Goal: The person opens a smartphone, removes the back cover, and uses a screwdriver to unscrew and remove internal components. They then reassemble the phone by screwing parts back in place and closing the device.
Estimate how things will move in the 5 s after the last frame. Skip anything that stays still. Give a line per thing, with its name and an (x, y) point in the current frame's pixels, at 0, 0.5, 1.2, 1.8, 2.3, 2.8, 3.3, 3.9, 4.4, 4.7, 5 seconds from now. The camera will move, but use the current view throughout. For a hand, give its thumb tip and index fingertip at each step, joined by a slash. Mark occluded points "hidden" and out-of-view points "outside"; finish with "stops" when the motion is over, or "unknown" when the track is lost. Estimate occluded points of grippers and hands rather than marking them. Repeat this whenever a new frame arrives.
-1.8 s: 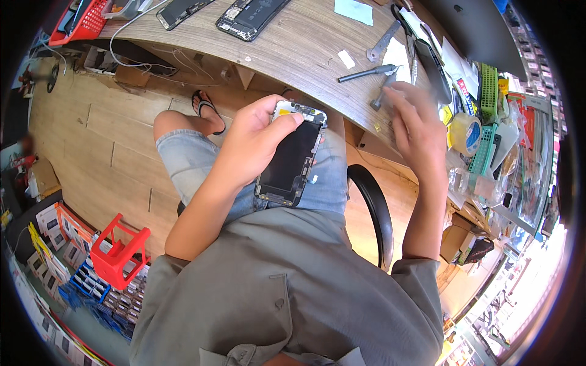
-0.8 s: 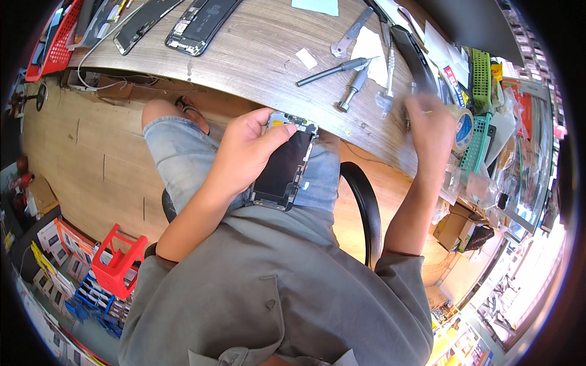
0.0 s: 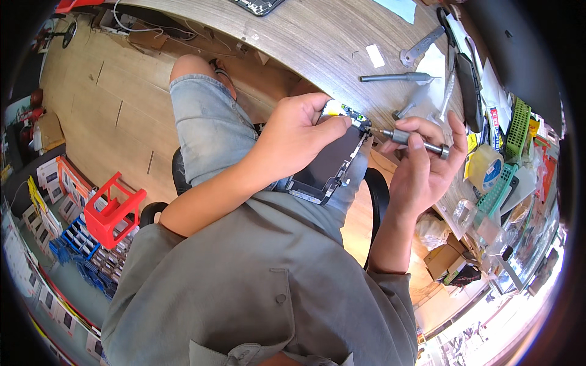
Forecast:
right hand: (415, 137)/(447, 112) (403, 133)/(430, 114) (398, 132)/(425, 110) stops

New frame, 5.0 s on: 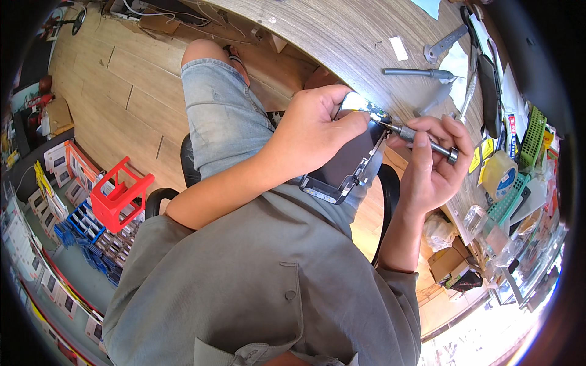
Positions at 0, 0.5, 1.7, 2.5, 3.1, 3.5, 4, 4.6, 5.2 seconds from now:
black phone screen assembly: (344, 149) hidden (346, 146) (338, 132) (334, 134) (337, 136) (349, 138) (356, 137) (356, 137)
gray precision screwdriver with round cap: (418, 140) (420, 135) (428, 124) (428, 129) (431, 119) (432, 121) (442, 153) (432, 149) (431, 145)
right hand: (420, 132)/(447, 114) (422, 131)/(450, 113) (423, 118)/(453, 106) (428, 123)/(456, 112) (423, 114)/(454, 102) (426, 115)/(456, 104) (438, 152)/(479, 144) (427, 152)/(470, 143) (427, 147)/(465, 135)

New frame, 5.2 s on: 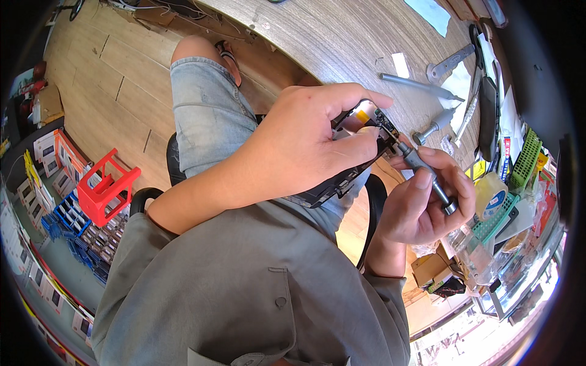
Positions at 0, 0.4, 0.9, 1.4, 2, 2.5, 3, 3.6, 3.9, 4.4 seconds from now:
left hand: (358, 135)/(382, 105) (359, 136)/(382, 106) (362, 134)/(385, 104) (362, 134)/(387, 104) (366, 133)/(386, 104) (364, 133)/(387, 105) (363, 132)/(385, 104) (362, 132)/(383, 103) (370, 134)/(383, 108) (377, 132)/(382, 111)
right hand: (419, 174)/(460, 166) (418, 174)/(460, 167) (416, 173)/(460, 166) (404, 172)/(444, 159) (396, 166)/(444, 148) (402, 161)/(449, 148) (397, 163)/(447, 151) (399, 158)/(447, 152) (409, 169)/(459, 165) (403, 170)/(459, 164)

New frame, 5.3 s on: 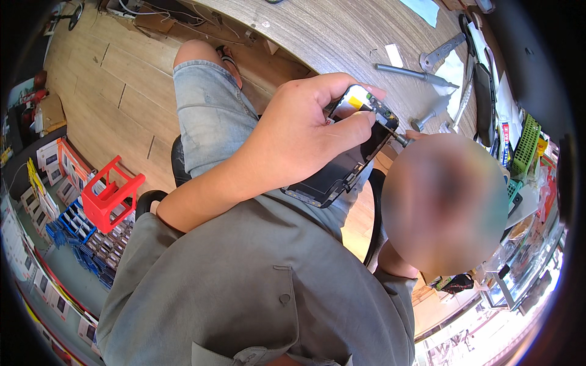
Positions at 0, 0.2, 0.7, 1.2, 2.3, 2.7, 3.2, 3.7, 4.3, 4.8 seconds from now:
black phone screen assembly: (342, 149) (341, 150) (341, 149) (341, 149) (342, 147) (342, 147) (343, 147) (343, 147) (344, 163) (348, 169)
gray precision screwdriver with round cap: (427, 159) (427, 158) (427, 159) (427, 159) (429, 160) (430, 161) (432, 161) (437, 160) (424, 172) (428, 180)
left hand: (373, 119)/(376, 100) (373, 120)/(376, 101) (369, 122)/(380, 100) (365, 121)/(379, 98) (368, 126)/(382, 96) (367, 125)/(382, 97) (370, 124)/(382, 97) (372, 125)/(383, 98) (381, 139)/(381, 121) (384, 147)/(390, 124)

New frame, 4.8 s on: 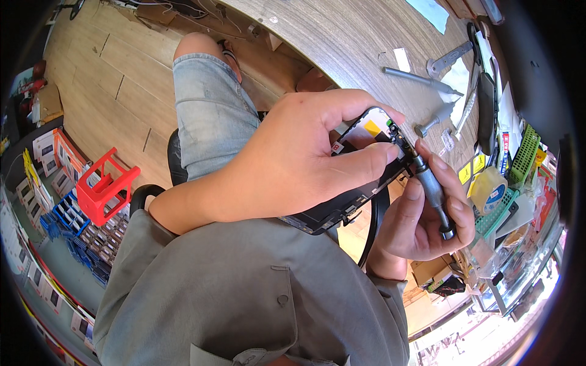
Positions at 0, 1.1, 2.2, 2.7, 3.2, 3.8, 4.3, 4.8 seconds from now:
gray precision screwdriver with round cap: (430, 188) (429, 191) (443, 183) (439, 176) stops
left hand: (390, 153)/(396, 129) (389, 156)/(394, 130) (380, 146)/(390, 117) (389, 174)/(397, 131) (388, 174)/(397, 132) (377, 171)/(394, 131) (380, 175)/(394, 137) (374, 172)/(383, 146)
right hand: (409, 187)/(453, 196) (409, 188)/(452, 201) (422, 182)/(470, 187) (451, 180)/(461, 169) (449, 180)/(459, 169) (449, 181)/(458, 167) (456, 177)/(455, 169) (456, 177)/(455, 169)

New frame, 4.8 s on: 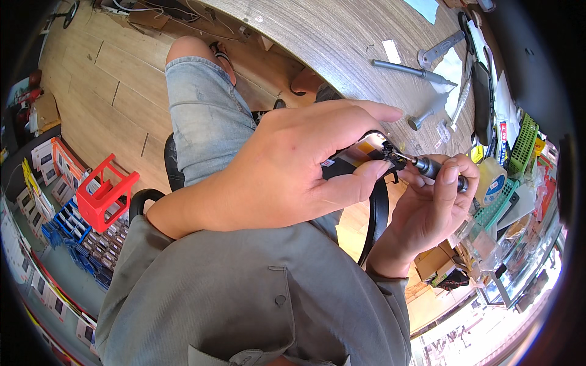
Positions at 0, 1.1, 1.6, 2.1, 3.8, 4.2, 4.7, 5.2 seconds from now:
black phone screen assembly: (354, 170) (355, 170) (354, 168) (354, 163) (351, 159) (350, 154) stops
gray precision screwdriver with round cap: (433, 170) (434, 170) (434, 174) (432, 187) (407, 206) (410, 197) (414, 195) (411, 192)
left hand: (366, 167)/(374, 140) (366, 166)/(376, 138) (366, 164)/(374, 134) (372, 160)/(377, 130) (371, 155)/(378, 110) (371, 150)/(377, 106) (369, 151)/(373, 106) (355, 145)/(378, 102)
right hand: (453, 168)/(452, 160) (453, 168)/(451, 160) (448, 174)/(456, 168) (433, 194)/(458, 186) (374, 185)/(434, 191) (380, 184)/(439, 183) (380, 184)/(439, 176) (374, 178)/(439, 175)

